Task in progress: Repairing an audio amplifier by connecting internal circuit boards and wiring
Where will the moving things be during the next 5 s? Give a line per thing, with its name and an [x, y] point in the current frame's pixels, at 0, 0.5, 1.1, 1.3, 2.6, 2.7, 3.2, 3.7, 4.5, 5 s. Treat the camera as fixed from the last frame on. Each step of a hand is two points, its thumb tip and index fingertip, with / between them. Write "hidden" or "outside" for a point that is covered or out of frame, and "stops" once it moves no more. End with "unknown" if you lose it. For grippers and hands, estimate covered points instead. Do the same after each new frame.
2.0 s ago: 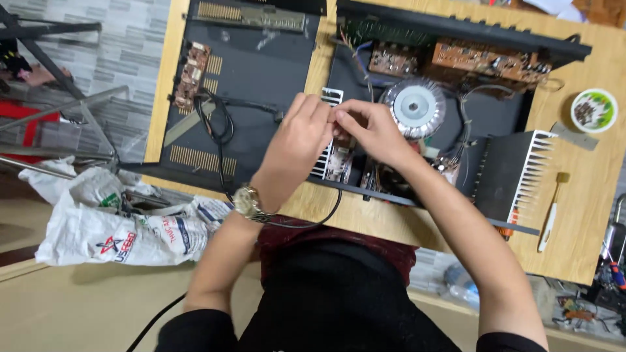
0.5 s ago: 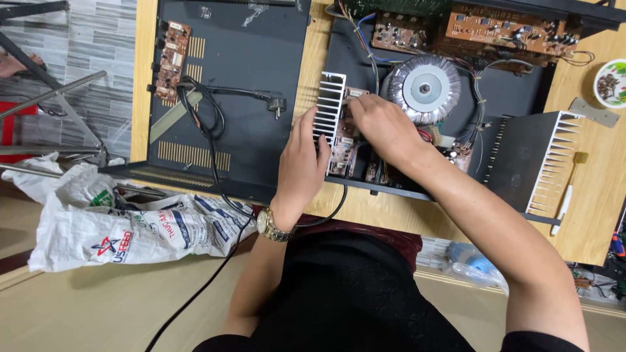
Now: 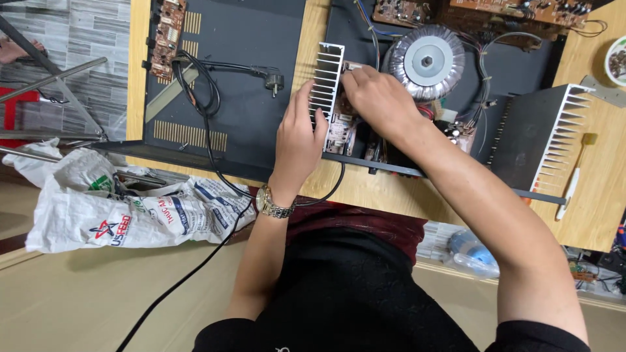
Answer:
right hand: [354, 86]/[351, 84] [343, 90]/[356, 88] stops

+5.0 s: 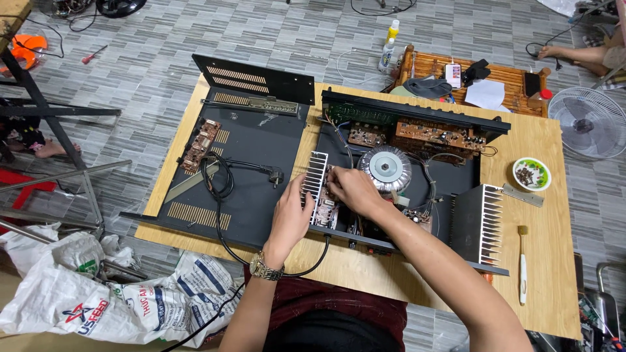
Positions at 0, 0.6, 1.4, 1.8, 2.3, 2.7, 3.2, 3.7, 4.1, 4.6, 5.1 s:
small metal screw: hidden hidden hidden hidden hidden hidden [279, 147] [326, 177] [326, 202] [324, 207] [321, 206]
left hand: [309, 194]/[306, 174] [309, 195]/[306, 174] [307, 180]/[305, 186] [238, 135]/[240, 138] [216, 146]/[224, 142] [220, 146]/[224, 146] [273, 151]/[278, 151] [327, 186]/[321, 182] [315, 199]/[311, 187] [307, 197]/[304, 189] [306, 197]/[305, 190]
right hand: [331, 185]/[333, 183] [333, 186]/[334, 182] [332, 185]/[340, 178] [329, 185]/[334, 184] [330, 187]/[330, 181] [331, 185]/[332, 183] [331, 184]/[336, 182] [328, 176]/[322, 182] [328, 202]/[330, 199] stops

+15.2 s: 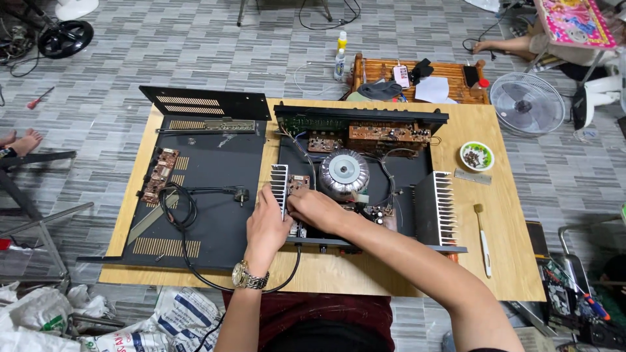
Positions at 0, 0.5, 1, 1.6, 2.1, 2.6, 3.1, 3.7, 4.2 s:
left hand: [285, 220]/[270, 188] [283, 220]/[268, 187] [283, 220]/[268, 187] [283, 221]/[268, 187] [283, 220]/[268, 188] [282, 220]/[267, 188] [283, 220]/[267, 189] [287, 215]/[271, 191] [277, 222]/[266, 213]
right hand: [292, 215]/[296, 209] [290, 216]/[295, 209] [290, 216]/[294, 210] [292, 214]/[293, 209] [294, 208]/[291, 207] [295, 208]/[292, 208] [292, 211]/[291, 209] [484, 236]/[489, 234] [440, 263]/[452, 251]

